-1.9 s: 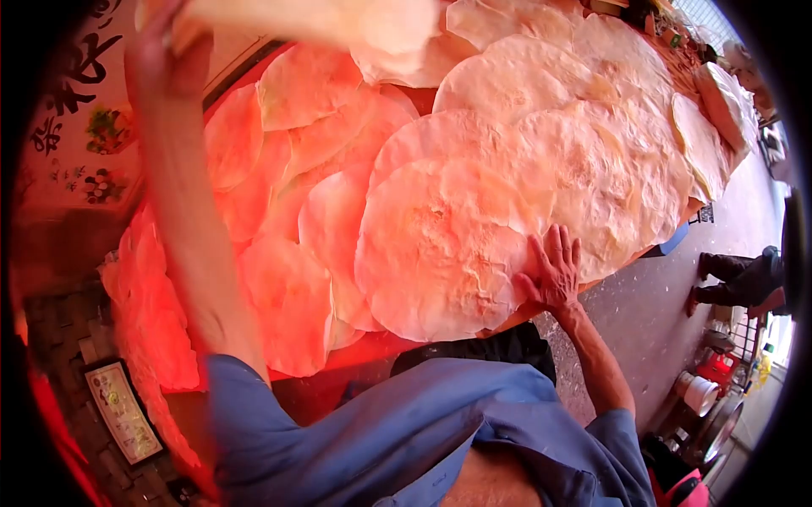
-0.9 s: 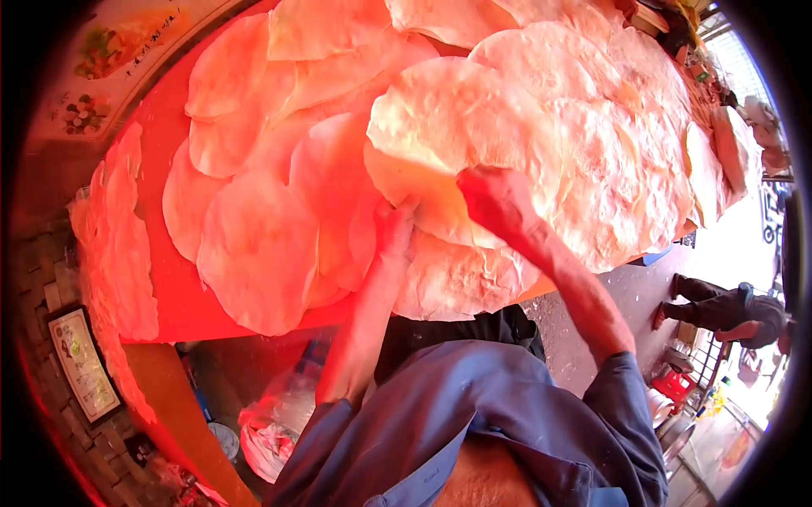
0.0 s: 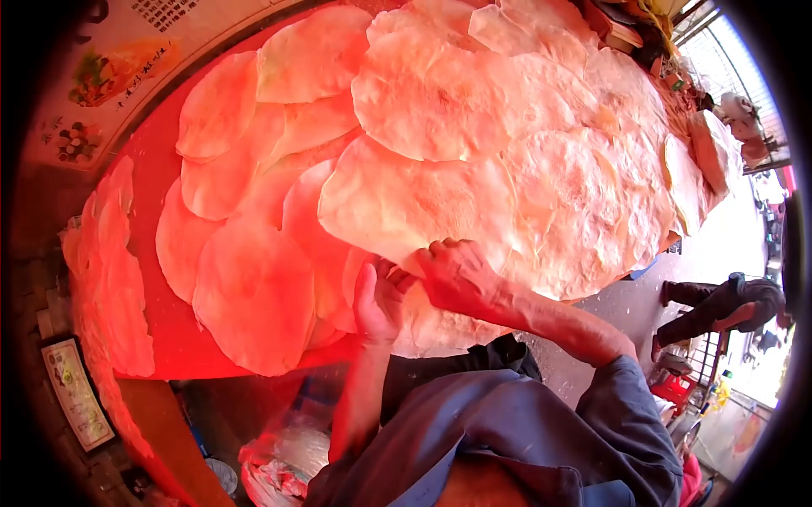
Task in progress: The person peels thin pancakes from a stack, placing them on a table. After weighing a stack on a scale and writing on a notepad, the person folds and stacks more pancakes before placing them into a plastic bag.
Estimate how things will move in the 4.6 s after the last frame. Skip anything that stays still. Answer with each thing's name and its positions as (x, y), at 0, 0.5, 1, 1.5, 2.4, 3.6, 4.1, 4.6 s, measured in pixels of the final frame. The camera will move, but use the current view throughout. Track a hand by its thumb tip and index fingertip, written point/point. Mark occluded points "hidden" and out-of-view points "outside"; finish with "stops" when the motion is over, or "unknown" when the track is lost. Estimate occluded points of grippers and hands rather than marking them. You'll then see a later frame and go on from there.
thin round pancake: (416, 203) (488, 76) (438, 22) hidden hidden hidden hidden hidden
thin round pancake: (254, 294) (254, 294) (254, 294) (252, 294) (220, 184) (380, 168) stops
thin round pancake: hidden hidden hidden hidden (249, 296) (182, 301) (144, 213) (210, 235)
left hand: (364, 265)/(386, 243) (362, 297)/(371, 280) (325, 334)/(324, 322) (298, 335)/(288, 330) (266, 356)/(263, 358) (148, 333)/(143, 325) (156, 276)/(156, 278) (229, 306)/(229, 294)
right hand: (424, 283)/(429, 263) outside (444, 95)/(432, 80) (369, 224)/(367, 215) (192, 62)/(212, 54) (318, 351)/(296, 329) (303, 365)/(292, 342) (401, 352)/(418, 326)

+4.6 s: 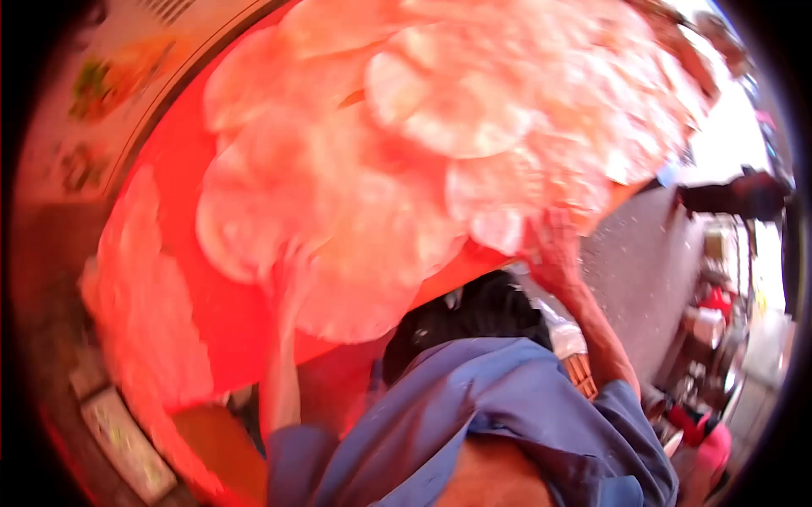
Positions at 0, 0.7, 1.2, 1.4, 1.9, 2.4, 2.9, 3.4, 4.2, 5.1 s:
thin round pancake: (273, 193) (293, 192) (321, 195) (321, 195) (321, 195) hidden hidden hidden hidden hidden
thin round pancake: hidden (686, 93) (686, 93) (686, 93) (686, 93) (686, 93) (686, 93) (687, 93) (678, 33) (657, 70)
left hand: (313, 259)/(311, 246) (337, 260)/(329, 237) (751, 375)/(743, 370) unknown
right hand: (520, 252)/(532, 219) (530, 259)/(543, 226) (607, 310)/(611, 315) (624, 317)/(625, 317) (641, 319)/(640, 319) (680, 291)/(679, 293) (704, 269)/(704, 270) (728, 176)/(729, 173) (699, 117)/(700, 114) (712, 141)/(713, 135)

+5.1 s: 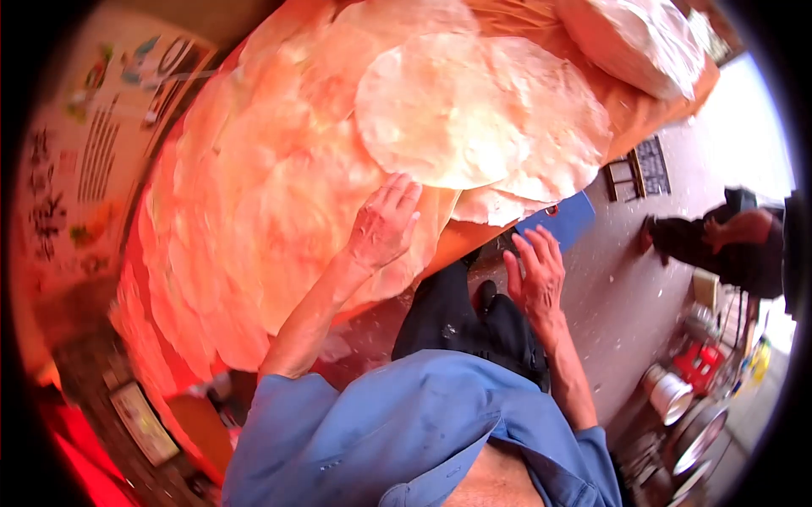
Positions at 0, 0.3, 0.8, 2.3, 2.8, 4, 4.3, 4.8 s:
crumpled white plastic bag: hidden (261, 461) (261, 461) (261, 461) (261, 461) (199, 390) (171, 334) (172, 373)
left hand: (415, 215)/(417, 188) (424, 365)/(420, 353) (370, 417)/(377, 415) (338, 452)/(339, 449) (270, 455)/(273, 447) (216, 431)/(217, 428) (247, 444)/(250, 442) (275, 461)/(277, 455)
right hand: (512, 255)/(520, 239) (497, 343)/(499, 338) (459, 348)/(461, 339) (280, 411)/(275, 408) (246, 417)/(243, 416) (179, 374)/(179, 371) (154, 313)/(157, 312) (169, 381)/(167, 378)

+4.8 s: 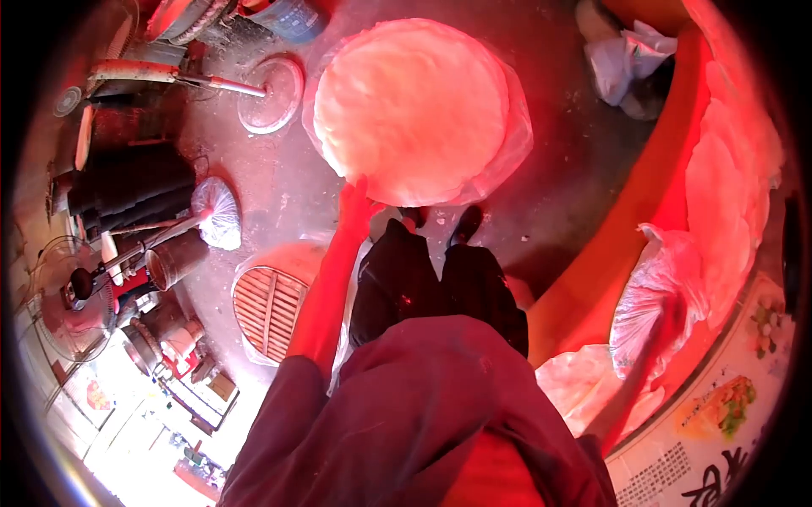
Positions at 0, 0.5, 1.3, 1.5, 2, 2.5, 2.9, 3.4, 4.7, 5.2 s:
stack of thin pancakes: (410, 112) (407, 106) (413, 107) (418, 106) (413, 113) (408, 116) (408, 118) (409, 119) (410, 106) (573, 167)
left hand: (363, 178)/(373, 177) (369, 165)/(378, 168) (346, 181)/(354, 181) (339, 177)/(344, 183) (373, 162)/(370, 161) (373, 164)/(369, 164) (372, 164)/(368, 164) (373, 162)/(368, 161) (321, 126)/(333, 121) (435, 151)/(445, 135)
right hand: (671, 298)/(677, 291) (490, 139)/(498, 132) (493, 169)/(490, 167) (499, 147)/(504, 152) (476, 137)/(477, 138) (478, 133)/(479, 138) (475, 133)/(483, 138) (477, 131)/(480, 130) (480, 129)/(479, 120) (619, 260)/(624, 240)

